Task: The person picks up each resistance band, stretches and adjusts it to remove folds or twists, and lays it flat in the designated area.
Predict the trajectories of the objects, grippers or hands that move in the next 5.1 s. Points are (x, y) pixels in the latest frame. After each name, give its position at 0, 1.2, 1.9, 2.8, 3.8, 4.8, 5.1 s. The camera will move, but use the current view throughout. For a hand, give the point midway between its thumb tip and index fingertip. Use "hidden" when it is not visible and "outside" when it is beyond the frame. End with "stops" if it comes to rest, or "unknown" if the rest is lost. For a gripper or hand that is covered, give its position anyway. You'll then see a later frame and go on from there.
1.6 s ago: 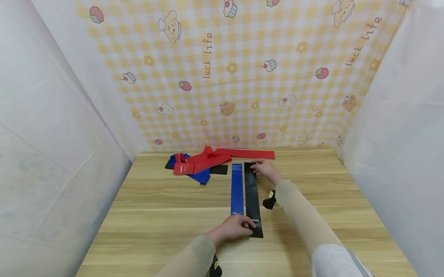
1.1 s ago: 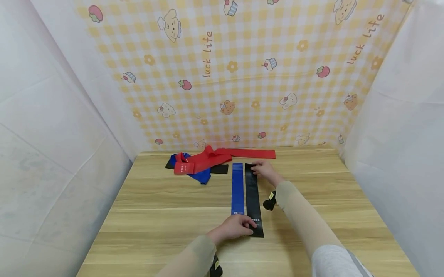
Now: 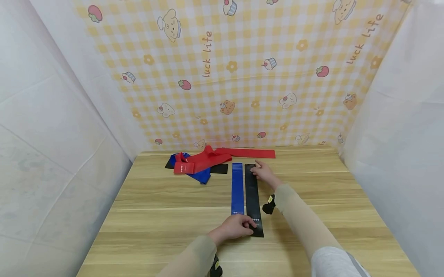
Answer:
blue resistance band: (196, 175) (196, 175) (196, 175) (196, 161) (210, 156) (213, 160) (216, 172)
left hand: (253, 233) (210, 194) (204, 186) (192, 166) (203, 163) (190, 159) (190, 166)
right hand: (251, 165) (218, 186) (207, 187) (200, 173) (196, 167) (228, 173) (239, 186)

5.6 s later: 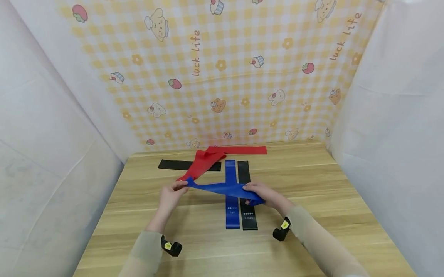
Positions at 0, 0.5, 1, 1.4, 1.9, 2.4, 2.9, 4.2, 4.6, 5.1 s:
blue resistance band: (223, 189) (226, 200) (225, 202) (226, 198) (224, 203) (227, 205) (224, 204) (218, 200) stops
left hand: (185, 186) (190, 200) (192, 202) (191, 200) (191, 202) (196, 205) (189, 204) (177, 202) (175, 203) (175, 207)
right hand: (240, 190) (245, 191) (249, 190) (253, 187) (250, 192) (249, 192) (252, 191) (251, 195) stops

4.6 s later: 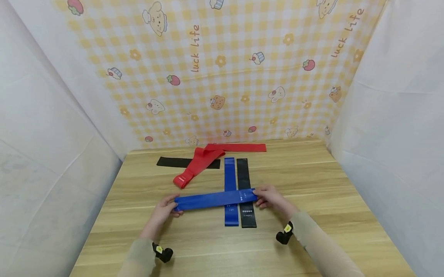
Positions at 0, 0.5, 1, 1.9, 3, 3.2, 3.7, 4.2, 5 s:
blue resistance band: (216, 199) (216, 200) (218, 196) (221, 196) (232, 190) (234, 188) (237, 188) (241, 187) (253, 186)
left hand: (174, 201) (174, 205) (175, 198) (180, 189) (196, 169) (199, 165) (205, 159) (213, 153) (233, 149)
right hand: (251, 194) (251, 195) (253, 195) (255, 195) (264, 208) (264, 211) (263, 214) (264, 216) (268, 223)

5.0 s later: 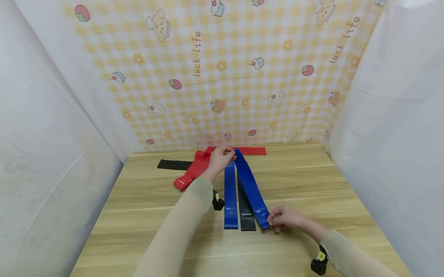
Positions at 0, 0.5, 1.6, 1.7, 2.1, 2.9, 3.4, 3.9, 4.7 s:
blue resistance band: (252, 189) (256, 189) (261, 192) stops
left hand: (232, 152) (244, 152) (259, 158) (259, 159) (259, 160) (261, 160) (258, 169) (256, 180) (258, 180)

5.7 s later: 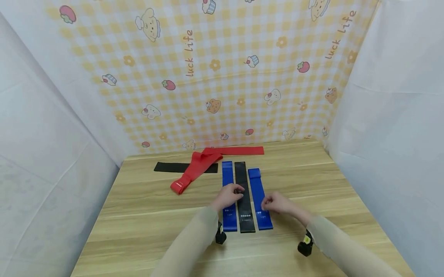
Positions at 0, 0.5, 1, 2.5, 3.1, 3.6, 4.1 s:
blue resistance band: (257, 195) (258, 196) (258, 196) (256, 194) (259, 208) stops
left hand: (241, 194) (240, 198) (238, 198) (236, 195) (182, 176) (171, 185) (173, 185)
right hand: (260, 208) (255, 179) (255, 175) (243, 166) (209, 173) (185, 185) (184, 183)

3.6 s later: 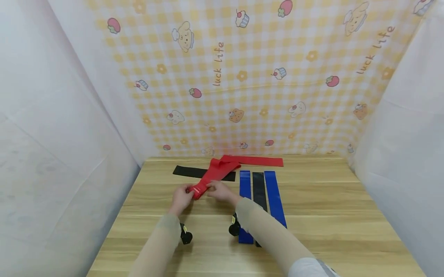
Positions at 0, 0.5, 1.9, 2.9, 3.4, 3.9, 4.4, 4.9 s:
red resistance band: (215, 173) (215, 174) (216, 166) (216, 181) (215, 183) stops
left hand: (190, 189) (192, 190) (203, 161) (204, 184) (202, 188) (208, 191) (205, 184) (187, 180)
right hand: (204, 191) (203, 189) (202, 151) (218, 161) (221, 167) stops

